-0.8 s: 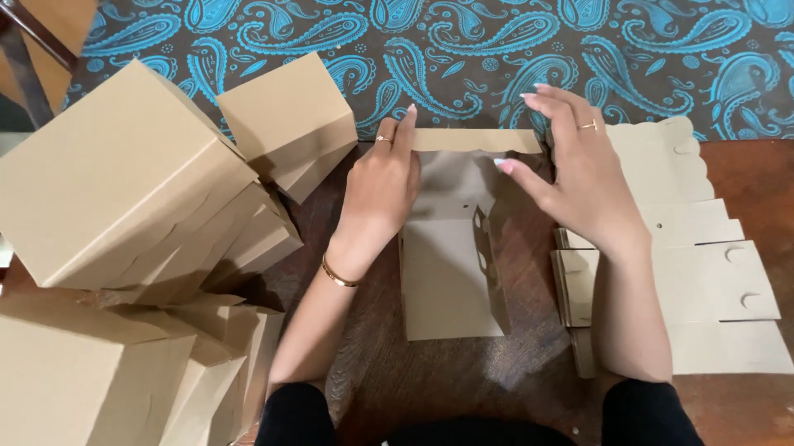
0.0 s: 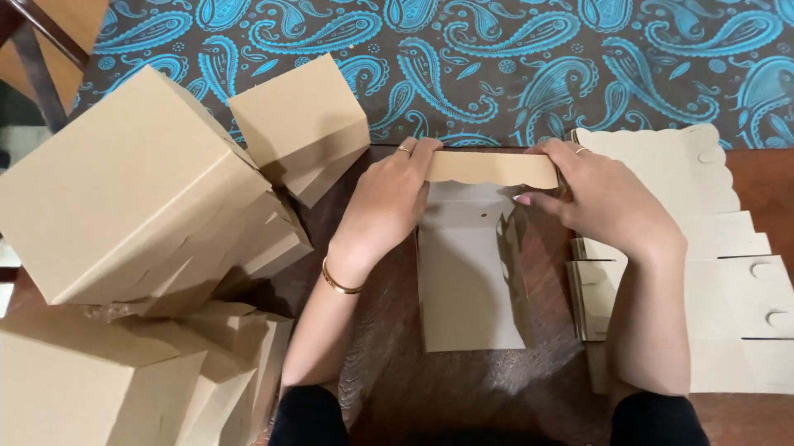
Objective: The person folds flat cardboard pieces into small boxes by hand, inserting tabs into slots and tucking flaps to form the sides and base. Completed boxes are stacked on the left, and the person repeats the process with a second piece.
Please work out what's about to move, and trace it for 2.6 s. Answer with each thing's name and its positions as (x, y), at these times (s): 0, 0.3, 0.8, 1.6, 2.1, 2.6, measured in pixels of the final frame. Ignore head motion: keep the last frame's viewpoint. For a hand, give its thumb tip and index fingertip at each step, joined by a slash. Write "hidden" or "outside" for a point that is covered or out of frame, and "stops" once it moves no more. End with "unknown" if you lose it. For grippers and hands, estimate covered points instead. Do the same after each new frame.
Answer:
partly folded cardboard box: (479, 235) (481, 228) (500, 201) (489, 166) (457, 132) (479, 122)
left hand: (408, 181)/(434, 154) (411, 175)/(434, 137) (445, 150)/(419, 96) (376, 114)/(380, 151) (339, 109)/(356, 142) (363, 104)/(376, 93)
right hand: (521, 198)/(537, 164) (540, 184)/(544, 152) (600, 120)/(590, 88) (590, 169)/(593, 72) (516, 207)/(534, 164) (580, 155)/(584, 85)

